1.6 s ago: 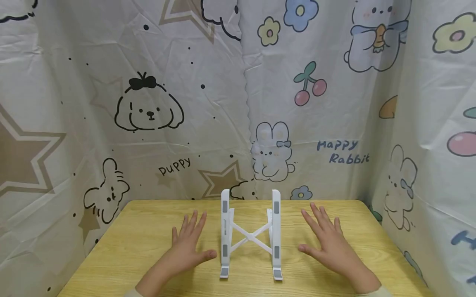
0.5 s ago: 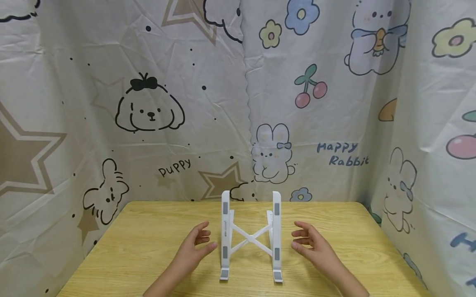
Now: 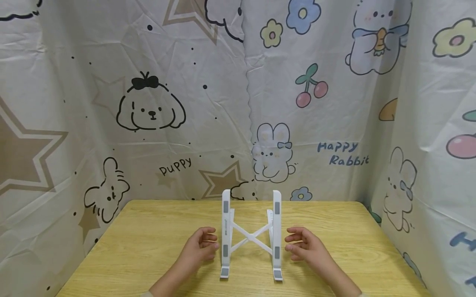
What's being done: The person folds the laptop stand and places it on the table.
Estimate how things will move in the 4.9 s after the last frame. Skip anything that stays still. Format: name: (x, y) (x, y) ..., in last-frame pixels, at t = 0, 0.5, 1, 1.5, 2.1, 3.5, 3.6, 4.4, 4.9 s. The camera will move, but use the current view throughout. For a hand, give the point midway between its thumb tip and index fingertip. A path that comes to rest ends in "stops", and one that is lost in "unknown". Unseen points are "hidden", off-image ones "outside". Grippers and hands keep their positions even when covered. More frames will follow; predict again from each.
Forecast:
left hand: (218, 234) (222, 236) (224, 236) (225, 237) (226, 236) (232, 236) (233, 236) (238, 235) (242, 235)
right hand: (285, 234) (279, 239) (278, 238) (277, 238) (278, 238) (275, 237) stops

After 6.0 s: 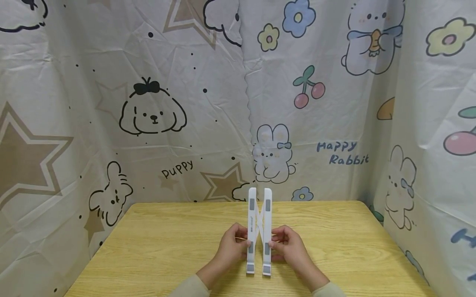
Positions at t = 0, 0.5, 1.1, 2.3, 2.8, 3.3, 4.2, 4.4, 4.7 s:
white folding laptop stand: (260, 231) (260, 231) (261, 231) (262, 232) (265, 231) (268, 231) (273, 234) stops
left hand: (249, 235) (251, 235) (255, 235) (255, 259) (254, 256) (255, 258) stops
right hand: (269, 235) (266, 235) (266, 234) (267, 189) (271, 192) (273, 192) (280, 196) (281, 197) (284, 198)

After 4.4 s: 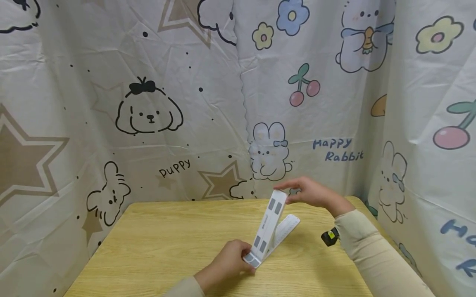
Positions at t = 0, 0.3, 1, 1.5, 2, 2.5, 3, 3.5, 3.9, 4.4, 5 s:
left hand: (254, 261) (253, 258) (248, 250) (246, 247) (252, 237) (272, 212) (288, 203) (289, 204) (288, 202) stops
right hand: (277, 194) (280, 195) (283, 198) (285, 203) (290, 205) (297, 218) (303, 230) (305, 237) (306, 242) (310, 246) (308, 255)

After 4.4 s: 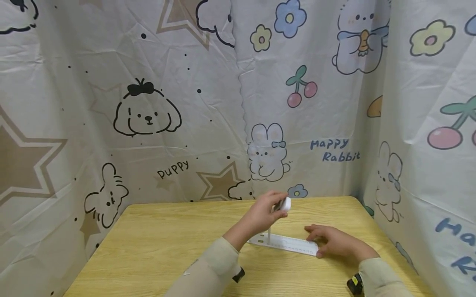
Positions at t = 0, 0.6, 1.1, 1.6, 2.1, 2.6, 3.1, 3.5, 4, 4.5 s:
white folding laptop stand: (271, 233) (271, 233) (271, 236) (270, 237) (270, 239) (266, 241) (262, 243) (257, 243) (253, 243) (251, 244)
left hand: (286, 202) (284, 200) (281, 204) (278, 205) (275, 207) (268, 209) (261, 209) (257, 210) (251, 210) (246, 210)
right hand: (308, 246) (306, 255) (302, 249) (296, 255) (288, 260) (282, 264) (273, 264) (266, 266) (259, 269) (260, 262)

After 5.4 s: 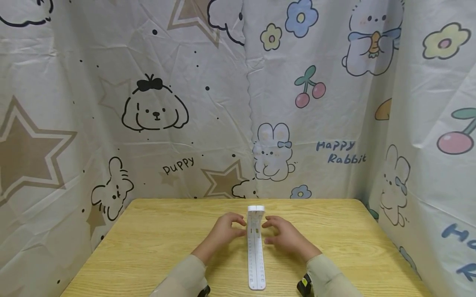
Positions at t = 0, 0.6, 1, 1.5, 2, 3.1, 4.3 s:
left hand: (246, 226) (249, 235) (249, 235) (249, 235) (250, 232) (249, 219) (251, 218)
right hand: (262, 230) (258, 233) (257, 233) (257, 234) (256, 229) (257, 221) (256, 219)

